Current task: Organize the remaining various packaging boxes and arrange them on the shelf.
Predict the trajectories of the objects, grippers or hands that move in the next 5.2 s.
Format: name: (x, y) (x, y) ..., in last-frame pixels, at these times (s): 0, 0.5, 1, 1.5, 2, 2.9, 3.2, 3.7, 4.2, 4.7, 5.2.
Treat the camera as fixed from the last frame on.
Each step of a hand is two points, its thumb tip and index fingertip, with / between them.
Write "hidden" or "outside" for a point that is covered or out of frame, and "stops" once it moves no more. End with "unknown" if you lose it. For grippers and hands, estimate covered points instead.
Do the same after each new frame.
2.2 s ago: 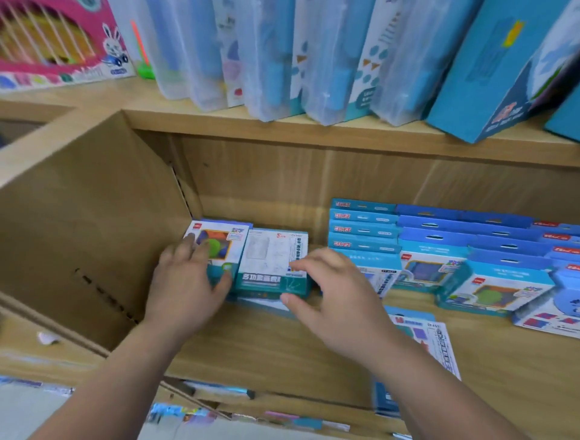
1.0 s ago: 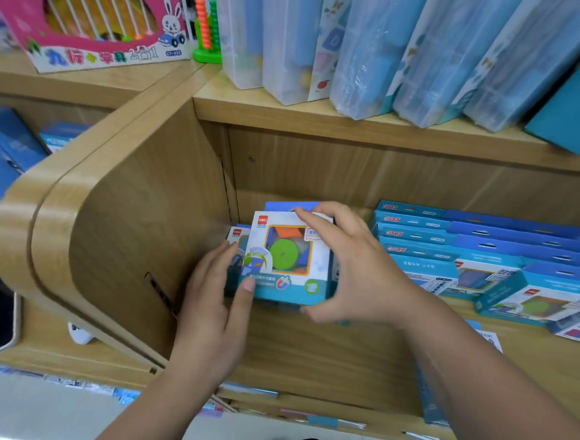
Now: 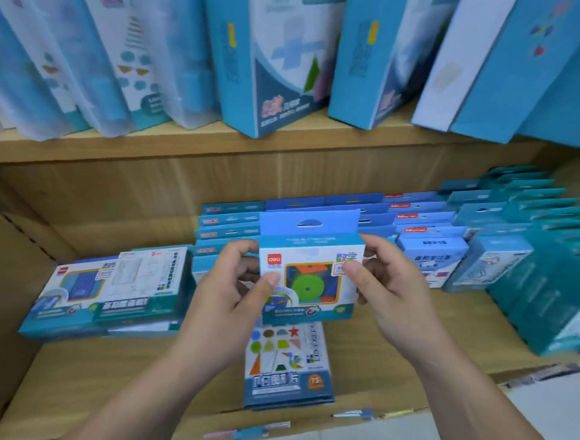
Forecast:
deli box with green disc window: (310, 272) (364, 276) (358, 272) (361, 270) (362, 271) (379, 271) stops
white and teal drawing tool box: (145, 284) (145, 284) (145, 284) (145, 284) (145, 284) (145, 284) (145, 284) (145, 294) (169, 338) (211, 348) (225, 358)
blue and white area learner box: hidden hidden hidden hidden hidden hidden hidden hidden (136, 281) (153, 283) (132, 275)
left hand: (278, 271)/(273, 252) (354, 276)/(353, 268) (357, 271)/(343, 262) (360, 270)/(346, 261) (361, 271)/(347, 260) (229, 302)/(216, 289) (133, 307)/(112, 291) (112, 314)/(110, 312) (112, 309)/(113, 282) (149, 319)/(152, 247) (133, 323)/(118, 236)
right hand: (346, 260)/(343, 243) (396, 277)/(395, 260) (416, 283)/(437, 259) (454, 279)/(490, 258) (451, 289)/(483, 257) (315, 295)/(316, 279) (189, 314)/(189, 296) (138, 311)/(162, 289) (184, 331)/(184, 302) (228, 343)/(224, 309) (245, 344)/(238, 311)

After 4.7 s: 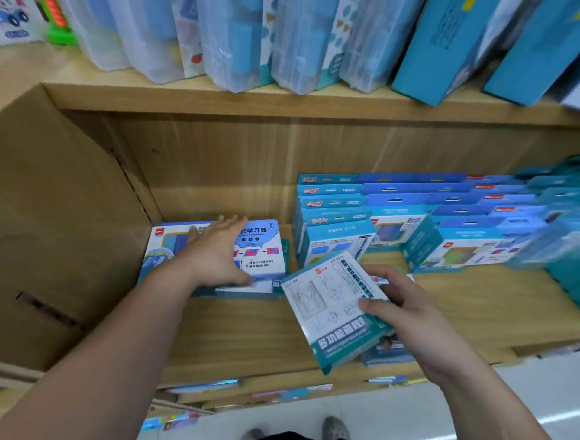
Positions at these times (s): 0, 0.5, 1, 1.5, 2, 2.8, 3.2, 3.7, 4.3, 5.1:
white and teal drawing tool box: (337, 308) (354, 316) (277, 343) (263, 335) stops
blue and white area learner box: (256, 249) (265, 237) (209, 311) (232, 304) (344, 267) (541, 254) (528, 257) (514, 250) (509, 249) (515, 250)
left hand: (254, 283)/(245, 214) (270, 282)/(238, 200) (242, 352)/(155, 289) (253, 353)/(190, 274) (351, 331)/(332, 227) (536, 247)/(551, 236) (530, 271)/(539, 250) (535, 272)/(513, 235) (533, 275)/(513, 229) (419, 267)/(404, 249)
right hand: (360, 303)/(355, 273) (378, 304)/(372, 275) (290, 309)/(281, 291) (283, 286)/(286, 276) (371, 249)/(364, 236) (574, 258)/(570, 236) (552, 267)/(563, 257) (539, 254)/(546, 256) (536, 252)/(542, 260) (474, 261)/(476, 261)

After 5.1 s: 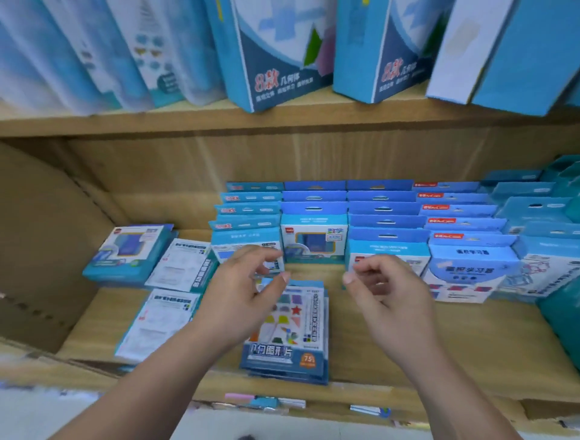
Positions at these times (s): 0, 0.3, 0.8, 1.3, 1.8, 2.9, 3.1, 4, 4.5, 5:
deli counting sticks box: (130, 251) (130, 251) (136, 248) (129, 250) (127, 249) (260, 211) (303, 210) (308, 223) (309, 246) (311, 247)
left hand: (285, 275)/(284, 257) (167, 268)/(160, 253) (121, 270)/(119, 255) (114, 284)/(125, 266) (106, 290)/(122, 267) (221, 213)/(220, 184) (271, 210)/(267, 195) (241, 248)/(243, 212) (248, 249)/(248, 214) (235, 252)/(228, 217)
right hand: (346, 274)/(354, 275) (214, 269)/(223, 266) (133, 255)/(147, 246) (136, 243)/(132, 253) (136, 240)/(135, 241) (272, 202)/(277, 175) (323, 214)/(331, 192) (329, 225)/(333, 199) (318, 236)/(332, 211) (299, 223)/(308, 205)

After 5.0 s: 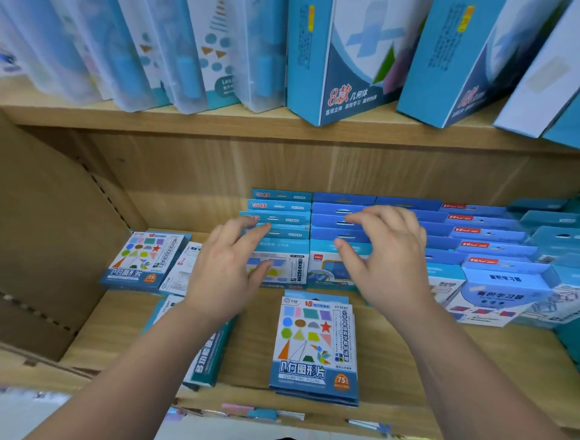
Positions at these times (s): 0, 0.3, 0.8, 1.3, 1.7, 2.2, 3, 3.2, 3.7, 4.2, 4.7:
white and teal drawing tool box: (204, 349) (204, 349) (204, 349) (204, 349) (204, 349) (204, 349) (204, 349) (204, 349) (197, 334) (151, 324) (152, 323)
geometric shapes box: (145, 259) (145, 259) (138, 253) (142, 264) (136, 255) (173, 259) (315, 324) (315, 324) (334, 323) stops
left hand: (267, 263)/(262, 226) (169, 271)/(154, 247) (159, 277)/(138, 257) (168, 292)/(146, 273) (157, 292)/(133, 246) (177, 317)/(151, 250) (297, 335)/(288, 301) (284, 327)/(280, 299) (213, 375)/(171, 308) (116, 381)/(131, 332) (119, 377)/(130, 340)
right hand: (341, 239)/(349, 221) (242, 258)/(247, 244) (160, 296)/(177, 261) (180, 303)/(190, 269) (181, 304)/(192, 272) (200, 250)/(200, 239) (344, 311)/(345, 310) (346, 306)/(358, 282) (207, 313)/(218, 291) (178, 290)/(191, 258) (177, 299)/(193, 257)

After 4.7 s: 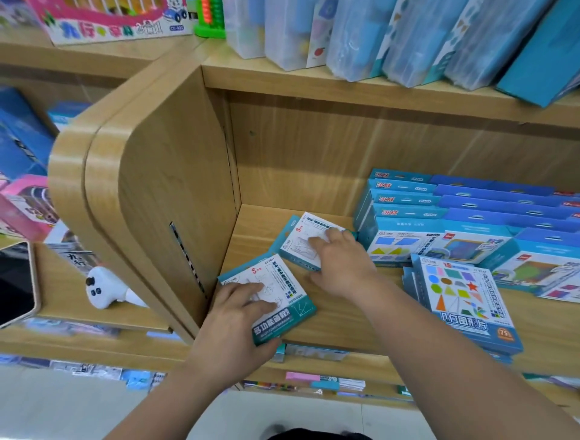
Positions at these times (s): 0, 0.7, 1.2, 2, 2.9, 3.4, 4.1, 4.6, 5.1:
white and teal drawing tool box: (270, 296) (268, 291) (264, 291) (293, 312) (284, 170) (270, 161) (262, 160) stops
white and teal drawing tool box: (308, 239) (297, 217) (295, 268) (285, 273) (279, 211) (266, 202) (259, 197) stops
left hand: (275, 343)/(271, 310) (272, 340)/(263, 308) (270, 296)/(258, 275) (264, 278)/(269, 256) (263, 219)/(248, 186) (263, 231)/(250, 200) (268, 235)/(259, 206) (338, 264)/(339, 244) (433, 297)/(438, 293)
right hand: (307, 273)/(312, 234) (297, 249)/(306, 193) (282, 292)/(306, 240) (311, 261)/(305, 270) (298, 222)/(307, 200) (281, 212)/(296, 183) (285, 206)/(292, 195) (400, 228)/(404, 227) (485, 288)/(479, 287)

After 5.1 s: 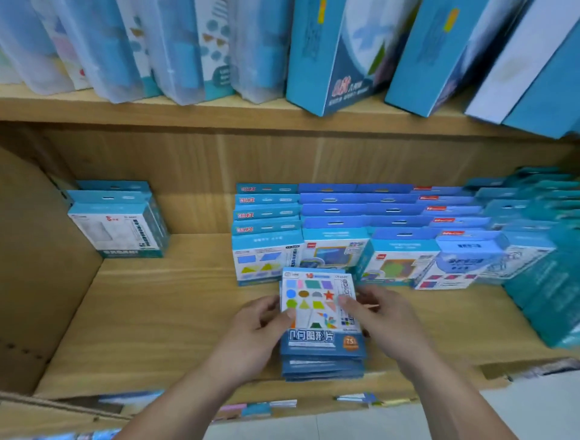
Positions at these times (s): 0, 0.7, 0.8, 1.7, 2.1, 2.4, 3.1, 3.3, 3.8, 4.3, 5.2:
geometric shapes box: (319, 310) (301, 340) (278, 346) (147, 292) (152, 297) (154, 291) (179, 299) (208, 298) (187, 315) (205, 324) (176, 289)
geometric shapes box: (323, 363) (314, 398) (290, 407) (137, 241) (144, 239) (149, 237) (137, 256) (146, 276) (149, 278) (169, 305) (157, 248)
geometric shapes box: (323, 375) (320, 413) (296, 421) (128, 231) (139, 223) (144, 219) (125, 236) (124, 233) (126, 260) (104, 282) (151, 230)
left hand: (290, 313)/(295, 307) (270, 345)/(272, 334) (247, 353)/(248, 340) (127, 299)/(120, 270) (140, 303)/(128, 265) (144, 307)/(128, 266) (127, 272)/(128, 246) (131, 269)/(131, 249) (144, 309)/(146, 269) (98, 270)/(111, 265) (166, 300)/(144, 242)
right hand: (340, 295)/(345, 292) (318, 329)/(314, 325) (298, 338)/(295, 333) (184, 304)/(195, 262) (188, 308)/(202, 260) (185, 306)/(201, 260) (204, 298)/(209, 271) (230, 303)/(237, 279) (198, 326)/(210, 258) (217, 339)/(222, 284) (204, 291)/(225, 252)

